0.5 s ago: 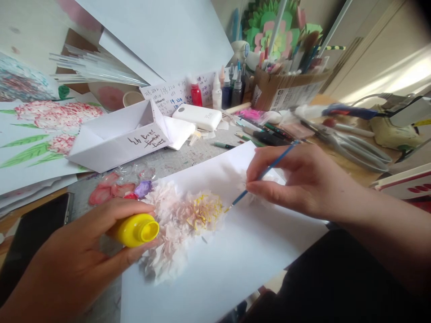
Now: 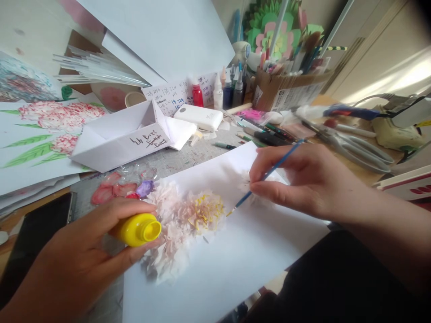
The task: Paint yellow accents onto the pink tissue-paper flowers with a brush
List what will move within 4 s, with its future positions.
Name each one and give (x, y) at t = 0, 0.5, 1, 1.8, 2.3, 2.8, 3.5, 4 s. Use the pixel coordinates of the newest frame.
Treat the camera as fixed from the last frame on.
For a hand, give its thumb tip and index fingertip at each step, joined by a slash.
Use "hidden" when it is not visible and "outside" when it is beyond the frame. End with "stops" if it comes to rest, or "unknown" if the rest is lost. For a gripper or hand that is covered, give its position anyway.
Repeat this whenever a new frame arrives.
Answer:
thin blue paintbrush: (264, 177) (261, 173) (262, 177) (262, 177) (259, 183) (256, 184) (258, 178) (258, 180)
right hand: (250, 186)/(259, 192) (249, 184)/(252, 188) (248, 188)/(255, 194) (247, 186)/(254, 191) (245, 193)/(253, 199) (241, 194)/(248, 199) (243, 190)/(252, 194) (240, 191)/(251, 196)

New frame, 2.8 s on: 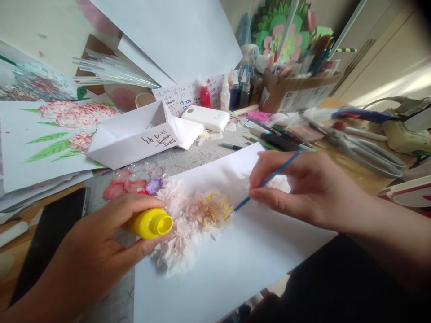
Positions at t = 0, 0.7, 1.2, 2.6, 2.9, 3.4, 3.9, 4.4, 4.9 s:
yellow paint bottle: (152, 223) (151, 223) (151, 222) (151, 223) (152, 223) (152, 223) (152, 222) (151, 223) (161, 230)
thin blue paintbrush: (265, 183) (268, 177) (267, 179) (263, 188) (267, 186) (266, 187) (267, 184) (267, 187) (270, 220)
left hand: (164, 232)/(155, 207) (164, 230)/(156, 208) (165, 227)/(155, 208) (167, 229)/(156, 208) (167, 229)/(157, 208) (167, 227)/(157, 208) (165, 229)/(157, 207) (165, 226)/(158, 209) (168, 234)/(169, 215)
right hand: (250, 192)/(257, 197) (252, 188)/(262, 192) (250, 190)/(260, 194) (250, 197)/(257, 202) (253, 196)/(261, 201) (253, 194)/(261, 200) (254, 194)/(261, 199) (255, 196)/(265, 201) (221, 246)/(220, 244)

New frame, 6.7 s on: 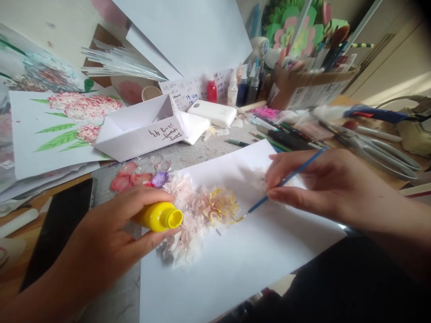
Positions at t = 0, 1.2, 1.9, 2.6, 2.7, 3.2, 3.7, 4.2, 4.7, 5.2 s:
thin blue paintbrush: (281, 185) (286, 175) (284, 176) (285, 172) (285, 172) (284, 171) (286, 180) (281, 186) stops
right hand: (265, 193)/(274, 198) (263, 192)/(274, 189) (264, 189)/(274, 188) (263, 189)/(274, 186) (262, 188)/(274, 185) (265, 181)/(275, 183) (269, 191)/(277, 195) (267, 195)/(274, 200) (267, 198)/(275, 201) (266, 199)/(273, 202)

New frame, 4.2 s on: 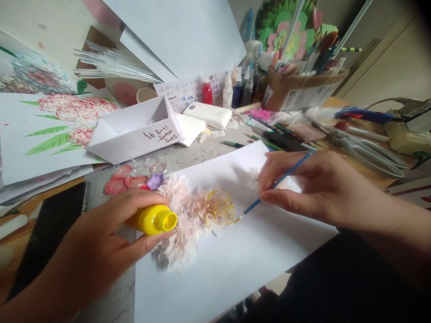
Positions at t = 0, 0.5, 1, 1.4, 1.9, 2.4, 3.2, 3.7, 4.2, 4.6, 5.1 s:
yellow paint bottle: (155, 219) (155, 220) (156, 220) (157, 218) (158, 218) (160, 219) (161, 218) (162, 218) (166, 216) stops
thin blue paintbrush: (273, 187) (274, 188) (276, 187) (270, 191) (268, 194) (265, 196) (269, 202) (261, 204) (261, 205) (256, 206) (252, 206)
left hand: (168, 223)/(160, 205) (168, 222)/(159, 205) (168, 225)/(161, 204) (167, 222)/(162, 206) (166, 223)/(165, 206) (169, 223)/(167, 206) (173, 228)/(169, 205) (171, 228)/(167, 210) stops
right hand: (261, 196)/(267, 200) (260, 199)/(267, 202) (259, 200)/(266, 202) (254, 206)/(260, 206) (251, 210)/(255, 209) (247, 211)/(254, 213) (255, 214)/(259, 219) (249, 215)/(251, 219) (248, 216)/(255, 219) (242, 218)/(252, 219) (234, 221)/(242, 219)

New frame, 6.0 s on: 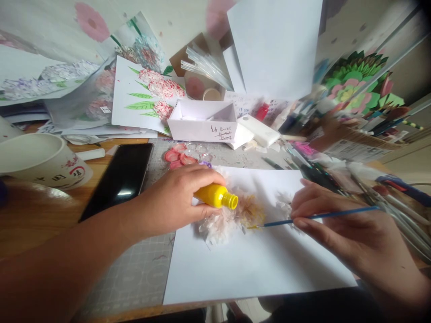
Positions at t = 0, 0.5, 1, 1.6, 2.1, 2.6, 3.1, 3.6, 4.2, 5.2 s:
thin blue paintbrush: (313, 217) (318, 220) (312, 221) (311, 224) (312, 224) (314, 230) (315, 227) (316, 226) (317, 227) (320, 231)
right hand: (292, 224)/(302, 228) (297, 225)/(305, 230) (294, 226)/(299, 229) (291, 232)/(295, 232) (291, 232)/(295, 233) (291, 235)/(293, 235) (293, 232)/(293, 232) (293, 231)/(294, 232) (293, 230)/(294, 232) (300, 236)/(299, 237)

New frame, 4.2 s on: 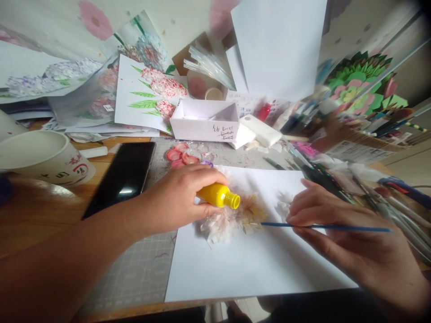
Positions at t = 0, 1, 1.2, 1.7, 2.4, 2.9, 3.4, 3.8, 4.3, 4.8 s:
thin blue paintbrush: (320, 227) (323, 231) (322, 233) (324, 237) (317, 233) (318, 229) (315, 230) (343, 228) (350, 232) (345, 209)
right hand: (295, 230)/(296, 232) (302, 237)/(302, 237) (301, 241)/(301, 242) (304, 244)/(303, 245) (294, 236)/(292, 239) (296, 235)/(294, 235) (296, 237)/(293, 237) (329, 236)/(332, 232) (306, 228)/(309, 228) (312, 209)/(316, 212)

